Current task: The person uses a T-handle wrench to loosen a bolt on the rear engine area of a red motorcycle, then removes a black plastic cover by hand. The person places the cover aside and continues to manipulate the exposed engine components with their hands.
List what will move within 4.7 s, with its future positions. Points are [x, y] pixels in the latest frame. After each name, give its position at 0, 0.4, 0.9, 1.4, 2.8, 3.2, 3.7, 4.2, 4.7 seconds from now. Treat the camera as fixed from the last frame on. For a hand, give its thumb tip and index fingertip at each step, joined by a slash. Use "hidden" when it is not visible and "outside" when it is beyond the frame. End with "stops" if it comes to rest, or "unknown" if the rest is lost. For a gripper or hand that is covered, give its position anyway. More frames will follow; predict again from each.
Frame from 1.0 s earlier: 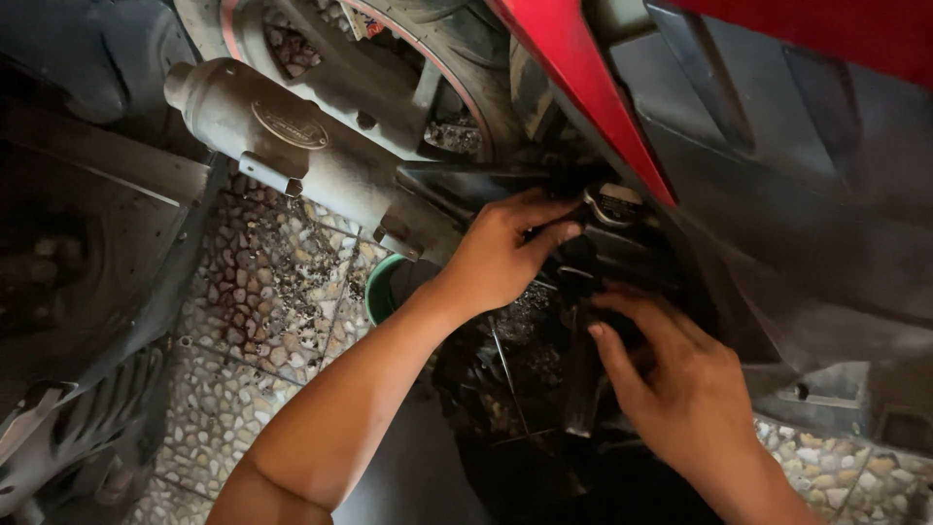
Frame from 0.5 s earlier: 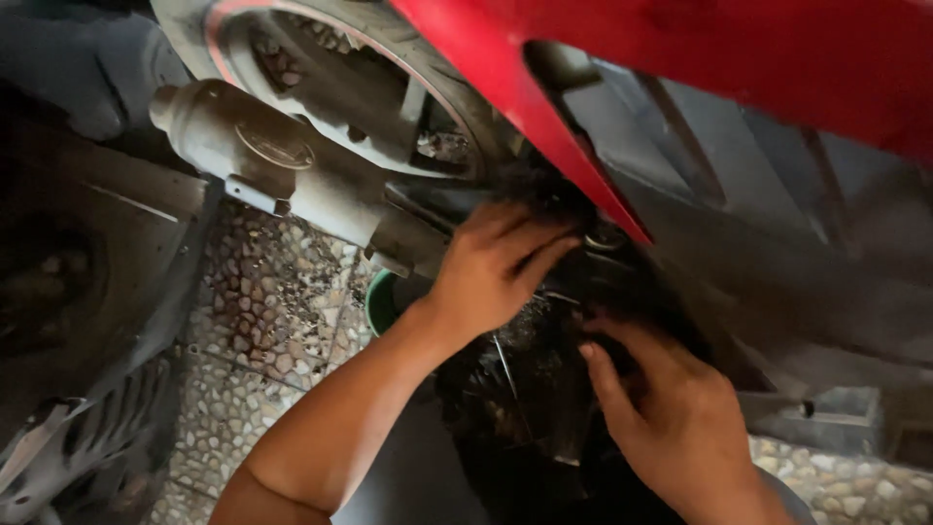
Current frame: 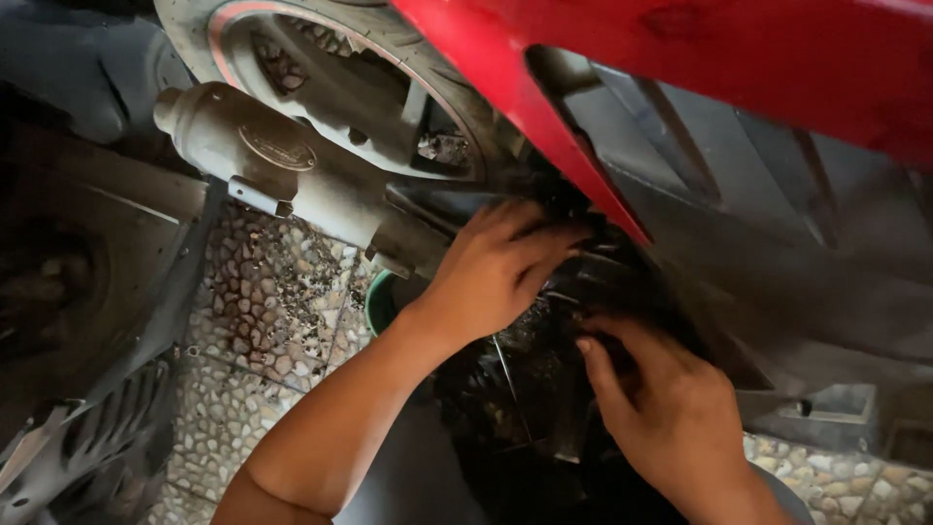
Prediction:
small black plastic cover: [561, 213] [547, 206] [543, 199] [425, 279] hidden hidden hidden hidden hidden
left hand: [562, 260]/[583, 233] [557, 237]/[564, 216] [537, 241]/[559, 213] [418, 301]/[425, 270] [547, 255]/[565, 210] [565, 250]/[586, 210] [558, 239]/[553, 186] [540, 236]/[543, 188] [568, 245]/[604, 205]
right hand: [589, 346]/[595, 320] [594, 344]/[601, 322] [591, 374]/[595, 343] [572, 384]/[578, 335] [571, 366]/[566, 319] [573, 381]/[568, 332] [568, 378]/[571, 328] [565, 393]/[572, 339] [565, 395]/[571, 342]

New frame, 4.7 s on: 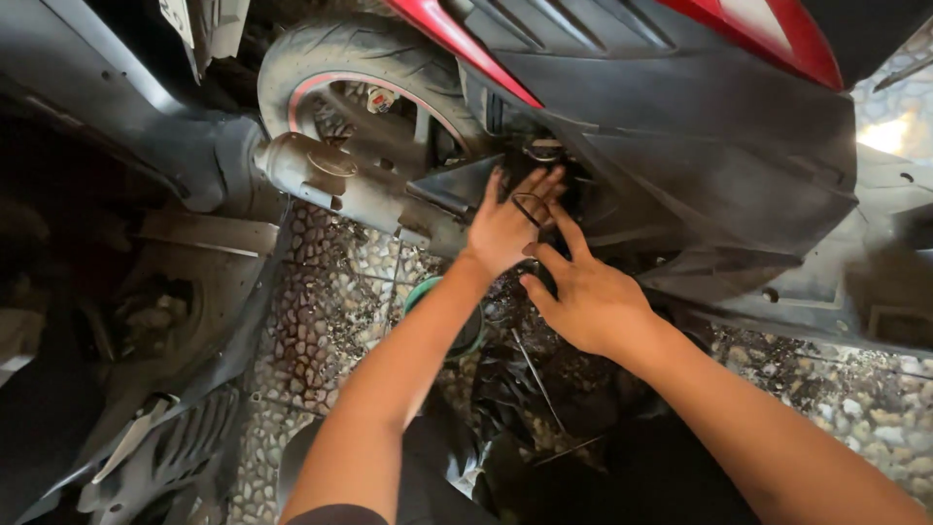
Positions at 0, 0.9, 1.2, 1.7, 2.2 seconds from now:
small black plastic cover: hidden [422, 259] [423, 288] [433, 277] [437, 270]
left hand: [541, 225]/[556, 185] [409, 255]/[406, 240] [431, 282]/[421, 273] [423, 269]/[430, 251] [442, 271]/[438, 254]
right hand: [526, 283]/[531, 256] [520, 283]/[522, 251] [510, 280]/[512, 249] [511, 282]/[509, 252] [510, 287]/[507, 256]

